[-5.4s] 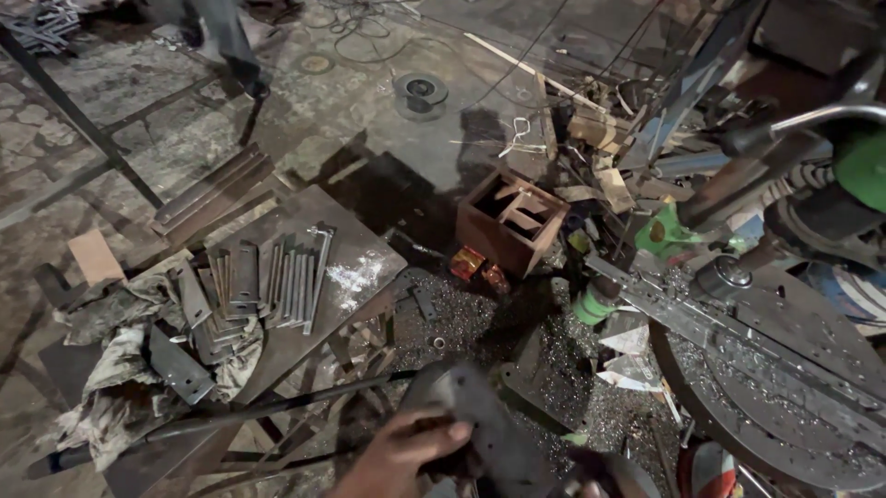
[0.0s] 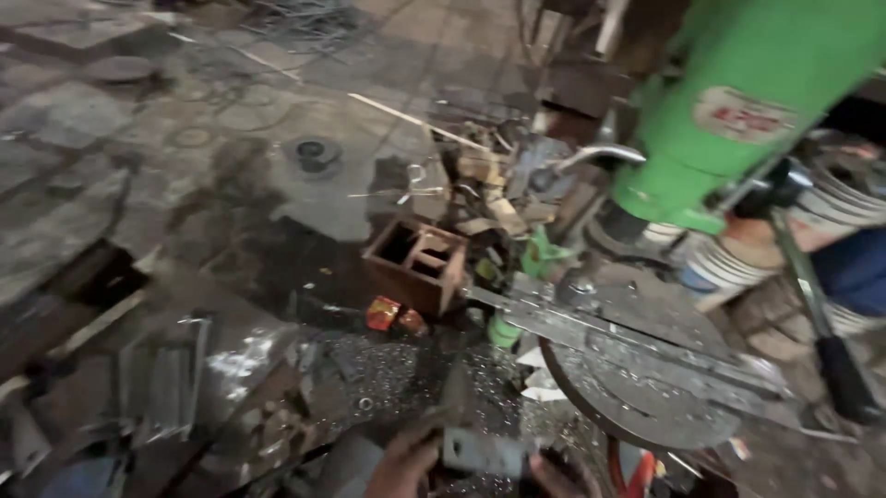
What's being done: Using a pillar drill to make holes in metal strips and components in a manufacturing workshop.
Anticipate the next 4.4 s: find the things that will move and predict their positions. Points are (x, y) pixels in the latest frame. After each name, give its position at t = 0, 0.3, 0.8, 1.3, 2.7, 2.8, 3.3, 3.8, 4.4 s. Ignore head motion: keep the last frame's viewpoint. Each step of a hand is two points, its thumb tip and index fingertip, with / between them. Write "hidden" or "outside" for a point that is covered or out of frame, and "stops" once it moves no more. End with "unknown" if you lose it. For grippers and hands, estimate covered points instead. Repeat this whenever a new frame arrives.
grey rectangular metal plate with holes: (486, 454) (531, 377) (549, 318) (553, 315) (562, 308) stops
steel drill feed lever with black grip: (815, 307) (815, 307) (812, 291) (807, 287) (747, 285) stops
left hand: (433, 451)/(447, 428) (505, 373)/(511, 373) (529, 322)/(527, 321) (536, 321)/(530, 337) (553, 310)/(531, 305) (552, 308)/(531, 303) stops
right hand: (544, 457)/(549, 441) (633, 401)/(662, 378) (798, 320)/(835, 284) (797, 307)/(821, 278) (715, 292)/(721, 312) stops

